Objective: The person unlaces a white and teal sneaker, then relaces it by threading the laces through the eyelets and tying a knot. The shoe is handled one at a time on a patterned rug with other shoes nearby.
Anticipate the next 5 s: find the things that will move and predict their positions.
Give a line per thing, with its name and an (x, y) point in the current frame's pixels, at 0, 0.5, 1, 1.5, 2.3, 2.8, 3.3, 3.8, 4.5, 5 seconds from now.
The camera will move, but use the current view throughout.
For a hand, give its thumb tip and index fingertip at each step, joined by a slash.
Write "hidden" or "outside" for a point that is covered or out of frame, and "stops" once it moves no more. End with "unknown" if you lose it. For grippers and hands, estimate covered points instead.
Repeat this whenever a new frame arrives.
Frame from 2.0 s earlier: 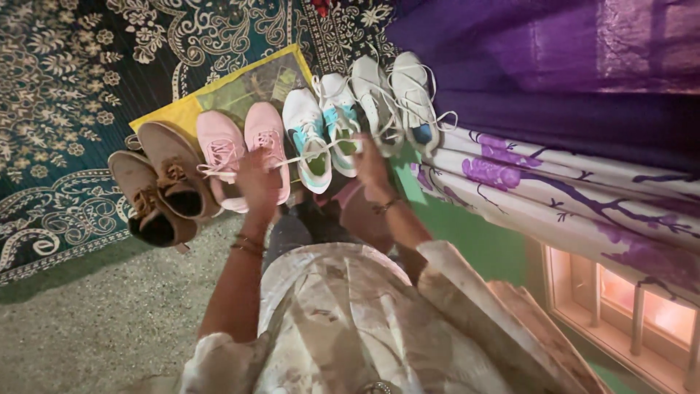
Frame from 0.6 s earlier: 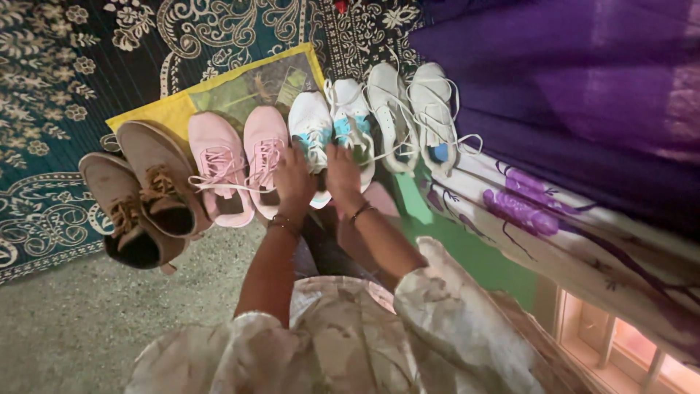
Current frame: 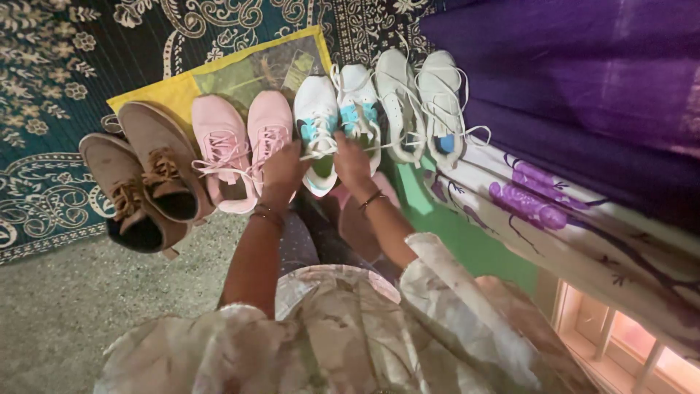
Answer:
left hand: (312, 161)/(300, 146) (314, 162)/(305, 147) (307, 154)/(306, 151) (305, 152)/(304, 149) (300, 155)/(299, 147) (299, 154)/(296, 150) (301, 157)/(300, 150) (298, 164)/(302, 157) (300, 163)/(301, 161) (302, 165)/(297, 163)
right hand: (339, 152)/(338, 137) (325, 144)/(317, 138) (314, 147)/(310, 148) (314, 159)/(309, 147) (338, 156)/(338, 143) (341, 153)/(339, 153) (350, 153)/(349, 149) (338, 160)/(340, 156) (334, 166)/(333, 162) (340, 166)/(336, 158)

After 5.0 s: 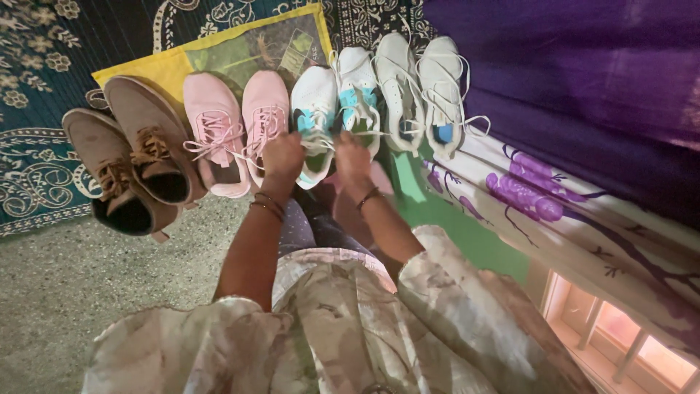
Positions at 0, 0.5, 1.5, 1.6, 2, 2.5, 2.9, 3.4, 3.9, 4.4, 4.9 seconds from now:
left hand: (301, 147)/(296, 144) (301, 160)/(299, 154) (285, 148)/(271, 144) (294, 151)/(281, 137) (294, 146)/(293, 144) (299, 132)/(297, 137) (303, 124)/(308, 127) (319, 140)/(320, 134) (312, 130)/(314, 132) (300, 130)/(307, 129) (298, 120)/(312, 125)
right hand: (340, 149)/(337, 141) (331, 153)/(331, 149) (366, 145)/(365, 144) (363, 150)/(363, 147) (360, 147)/(360, 147) (360, 140)/(363, 140) (340, 140)/(337, 142) (331, 143)/(322, 131) (334, 113)/(322, 103) (318, 138)/(314, 133) (332, 123)/(329, 125)

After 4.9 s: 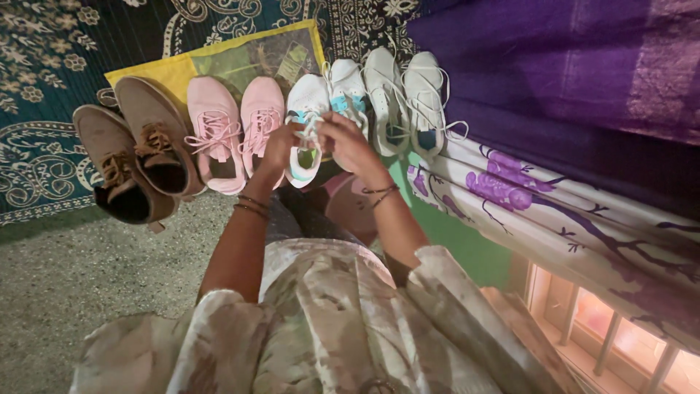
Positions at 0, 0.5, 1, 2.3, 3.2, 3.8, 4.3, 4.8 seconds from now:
left hand: (290, 125)/(304, 130) (299, 123)/(300, 122) (293, 105)/(308, 99) (304, 149)/(298, 135) (308, 146)/(303, 142) (304, 149)/(302, 146) (301, 141)/(297, 143) (306, 142)/(299, 140)
right hand: (322, 125)/(319, 127) (337, 135)/(336, 124) (316, 109)/(305, 111) (320, 133)/(306, 119) (324, 129)/(322, 127) (299, 126)/(298, 124) (309, 141)/(304, 137) (311, 136)/(309, 131)

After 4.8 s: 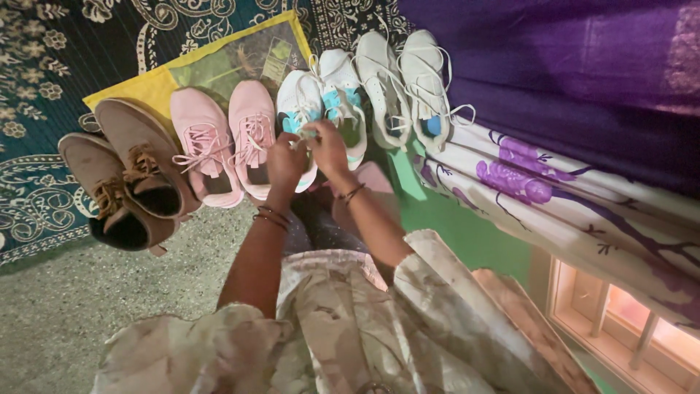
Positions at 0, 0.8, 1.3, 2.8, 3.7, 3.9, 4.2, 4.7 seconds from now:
left hand: (303, 142)/(296, 140) (294, 143)/(298, 145) (295, 141)/(301, 140) (292, 148)/(284, 131) (295, 148)/(293, 151) (293, 148)/(293, 152) (295, 149)/(297, 154) (299, 148)/(307, 150)
right hand: (308, 136)/(305, 131) (305, 142)/(308, 144) (313, 145)/(318, 144) (305, 143)/(299, 133) (293, 139)/(294, 139) (297, 149)/(297, 143) (307, 142)/(309, 139) (302, 175)/(299, 169)

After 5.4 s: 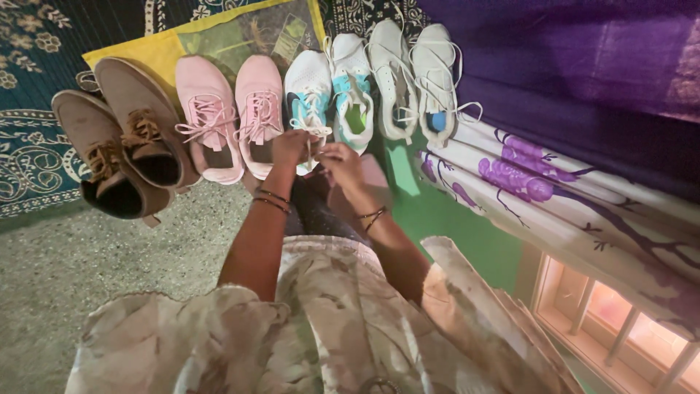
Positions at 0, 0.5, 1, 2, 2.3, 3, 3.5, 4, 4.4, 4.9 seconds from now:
left hand: (310, 134)/(313, 135) (309, 135)/(309, 134) (303, 131)/(303, 132) (296, 125)/(298, 123) stops
right hand: (320, 156)/(323, 150) (311, 168)/(309, 171) (308, 147)/(306, 147) (315, 130)/(312, 122) (312, 132)/(307, 121) (310, 134)/(307, 121) (309, 124)/(309, 118) (306, 133)/(304, 122) (312, 129)/(312, 121) (308, 128)/(307, 119)

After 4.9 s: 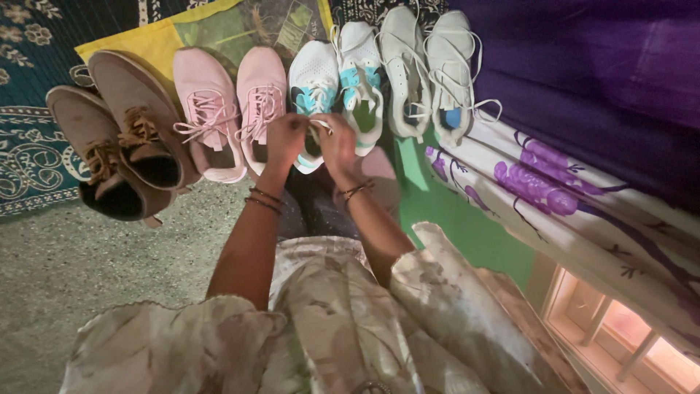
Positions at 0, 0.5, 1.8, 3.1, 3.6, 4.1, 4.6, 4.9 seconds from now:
left hand: (305, 121)/(307, 119) (306, 122)/(304, 124) (306, 126)/(311, 121) (308, 123)/(308, 119) (297, 109)/(295, 109) (300, 111)/(302, 107) (295, 123)/(291, 121) (311, 127)/(308, 132)

